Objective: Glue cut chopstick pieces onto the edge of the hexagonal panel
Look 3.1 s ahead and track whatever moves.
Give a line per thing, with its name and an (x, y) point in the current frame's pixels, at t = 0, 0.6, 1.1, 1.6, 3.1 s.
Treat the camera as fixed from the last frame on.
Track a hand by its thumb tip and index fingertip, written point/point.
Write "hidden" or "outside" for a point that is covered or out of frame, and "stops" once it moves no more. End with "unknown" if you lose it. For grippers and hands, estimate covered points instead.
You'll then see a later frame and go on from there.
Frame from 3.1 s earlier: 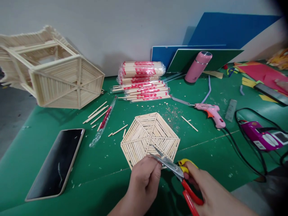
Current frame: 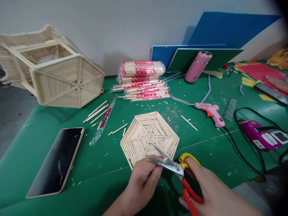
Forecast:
scissors with red and yellow handles: (181, 172) (186, 172) (200, 141) (204, 139) (204, 139)
short cut chopstick piece: (163, 161) (165, 164) (161, 157) (145, 145) (162, 166)
left hand: (163, 166)/(171, 173) (167, 168)/(170, 177) (161, 160)/(165, 169) (147, 149)/(151, 153) (157, 163)/(160, 168)
right hand: (185, 195)/(181, 174) (189, 190)/(185, 181) (199, 151)/(200, 139) (164, 112)/(161, 109) (169, 169)/(165, 166)

